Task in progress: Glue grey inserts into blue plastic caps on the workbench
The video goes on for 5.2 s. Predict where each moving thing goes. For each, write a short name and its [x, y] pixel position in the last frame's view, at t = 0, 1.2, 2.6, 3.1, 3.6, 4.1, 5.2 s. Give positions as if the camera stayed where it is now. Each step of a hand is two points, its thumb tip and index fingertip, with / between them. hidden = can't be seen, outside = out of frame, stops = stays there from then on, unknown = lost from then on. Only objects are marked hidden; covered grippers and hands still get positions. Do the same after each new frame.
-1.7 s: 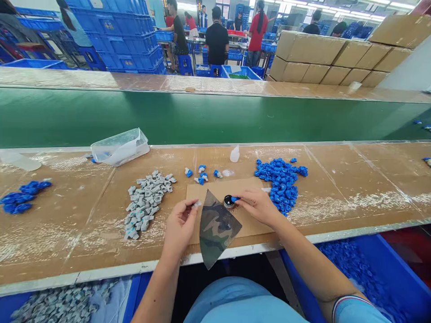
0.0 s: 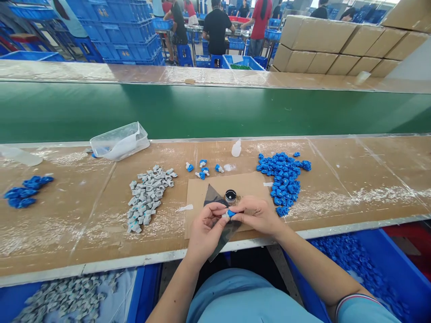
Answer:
blue plastic cap: hidden hidden [238, 194] [228, 214] [229, 217] [230, 214] [232, 221]
grey insert: hidden [158, 193] [219, 209] [223, 216] [225, 220] [225, 217] [226, 222]
left hand: [228, 217]/[224, 210] [162, 195]/[162, 189] [221, 213]/[215, 205] [227, 220]/[222, 210] [228, 221]/[223, 213] [228, 219]/[221, 210] [227, 223]/[227, 218]
right hand: [232, 218]/[229, 214] [272, 174]/[266, 171] [240, 198]/[237, 194] [231, 216]/[226, 213] [233, 219]/[228, 216] [233, 217]/[228, 212] [237, 226]/[231, 222]

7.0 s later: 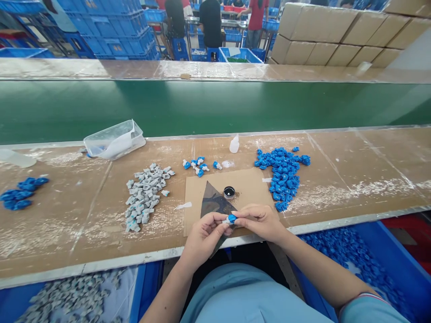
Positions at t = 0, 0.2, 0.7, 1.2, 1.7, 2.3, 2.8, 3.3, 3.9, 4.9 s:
blue plastic cap: [232, 218] [231, 218] [223, 214] hidden hidden hidden hidden hidden hidden hidden
grey insert: [226, 221] [226, 222] [216, 217] hidden hidden hidden hidden hidden hidden hidden
blue plastic cap: hidden hidden hidden hidden [256, 178] [251, 182] [237, 190] [232, 192] [234, 191] [226, 213]
grey insert: hidden hidden hidden hidden [168, 194] [200, 203] [215, 205] [216, 206] [217, 207] [221, 217]
left hand: [228, 225]/[229, 222] [229, 223]/[229, 222] [220, 217]/[217, 215] [192, 177]/[190, 171] [165, 197]/[170, 195] [205, 207]/[200, 200] [217, 209]/[216, 200] [216, 209]/[217, 203] [218, 211]/[217, 204] [224, 217]/[218, 211]
right hand: [235, 221]/[231, 215] [234, 222]/[231, 216] [244, 201]/[241, 198] [263, 165]/[262, 162] [261, 180]/[254, 179] [251, 185]/[245, 180] [240, 192]/[234, 188] [236, 192]/[228, 189] [239, 191]/[232, 188] [227, 217]/[222, 213]

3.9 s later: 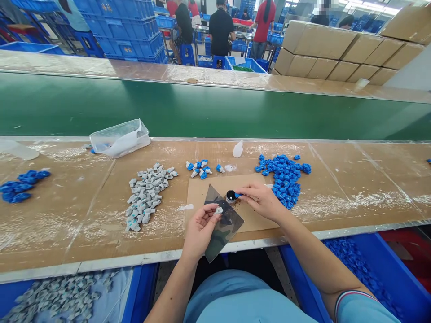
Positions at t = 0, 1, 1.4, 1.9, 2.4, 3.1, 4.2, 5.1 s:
blue plastic cap: [237, 195] [228, 217] [212, 189] hidden hidden hidden hidden hidden
grey insert: [219, 210] [223, 220] [208, 191] hidden hidden hidden hidden hidden
blue plastic cap: hidden hidden hidden hidden [252, 191] [241, 195] [238, 194] [228, 215]
grey insert: hidden hidden hidden hidden hidden [213, 207] [222, 210] [223, 219]
left hand: [220, 214]/[218, 207] [226, 221]/[220, 214] [213, 192]/[205, 187] [182, 195]/[184, 188] [160, 198]/[162, 197] [215, 211]/[212, 204] [223, 215]/[220, 207] [226, 219]/[221, 210]
right hand: [241, 196]/[235, 192] [229, 220]/[224, 216] [260, 179]/[256, 177] [265, 174]/[265, 173] [255, 195]/[247, 192] [243, 197]/[238, 193] [239, 196]/[236, 194] [230, 217]/[227, 214]

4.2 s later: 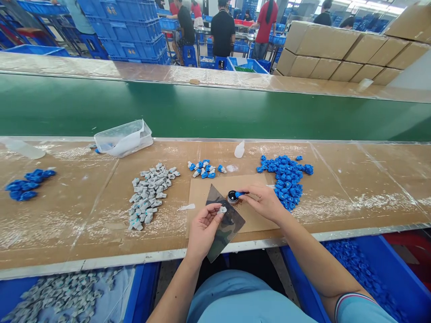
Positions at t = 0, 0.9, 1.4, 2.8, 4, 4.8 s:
blue plastic cap: [239, 194] [228, 215] [228, 214] hidden hidden hidden
grey insert: [223, 210] [224, 219] [223, 218] hidden hidden hidden
blue plastic cap: hidden hidden hidden [247, 188] [240, 195] [233, 214]
grey insert: hidden hidden hidden [158, 200] [222, 210] [228, 218]
left hand: [223, 214]/[221, 207] [227, 218]/[222, 209] [225, 217]/[219, 209] [160, 204]/[162, 202] [224, 214]/[220, 209] [231, 218]/[224, 212]
right hand: [240, 197]/[236, 194] [230, 217]/[228, 214] [234, 214]/[231, 210] [248, 192]/[244, 186] [242, 198]/[237, 193] [234, 217]/[232, 214]

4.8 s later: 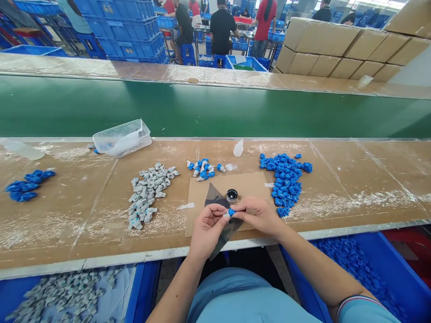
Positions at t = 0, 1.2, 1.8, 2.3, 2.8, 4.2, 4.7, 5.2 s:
small translucent glue bottle: [238, 149] [238, 149] [238, 149] [238, 149] [238, 149] [250, 177] [245, 185] [243, 185]
bunch of assembled blue and grey pieces: [203, 169] [203, 169] [207, 167] [207, 134] [208, 119] [220, 123] stops
left hand: [230, 216]/[224, 211] [229, 219]/[222, 214] [220, 175]/[198, 160] [215, 140]/[198, 132] [209, 127]/[200, 120] [205, 159]/[204, 161] stops
right hand: [233, 215]/[231, 212] [231, 222]/[226, 215] [244, 207]/[238, 205] [241, 210]/[234, 211] [237, 210]/[232, 210] [252, 177]/[248, 173] [252, 178]/[246, 178] [251, 179]/[248, 180]

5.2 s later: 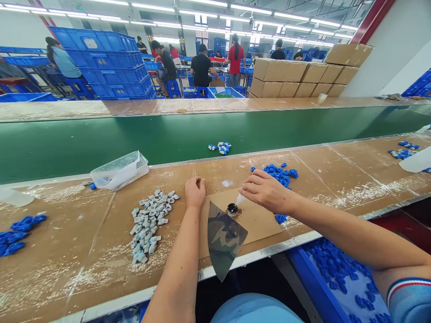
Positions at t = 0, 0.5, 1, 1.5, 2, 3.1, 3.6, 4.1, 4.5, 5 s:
small translucent glue bottle: [242, 197] [241, 196] [241, 197] [243, 196] [243, 195] [231, 172] stops
blue plastic cap: hidden hidden hidden hidden hidden hidden hidden [279, 215] [272, 207] [270, 207]
left hand: [202, 180]/[202, 181] [203, 180]/[202, 181] [203, 180]/[202, 182] [203, 180]/[202, 182] [203, 180]/[202, 182] [204, 179]/[202, 182] [205, 179]/[202, 182] [205, 180]/[202, 181] [203, 180]/[203, 182] [172, 212]/[170, 208]
right hand: [247, 191]/[245, 193] [246, 189]/[243, 190] [245, 191]/[242, 191] [248, 190]/[244, 191] [247, 189]/[244, 189] [227, 179]/[231, 173] [234, 181]/[233, 168] [280, 222]/[275, 212] [272, 207]/[266, 206] [267, 207]/[263, 204]

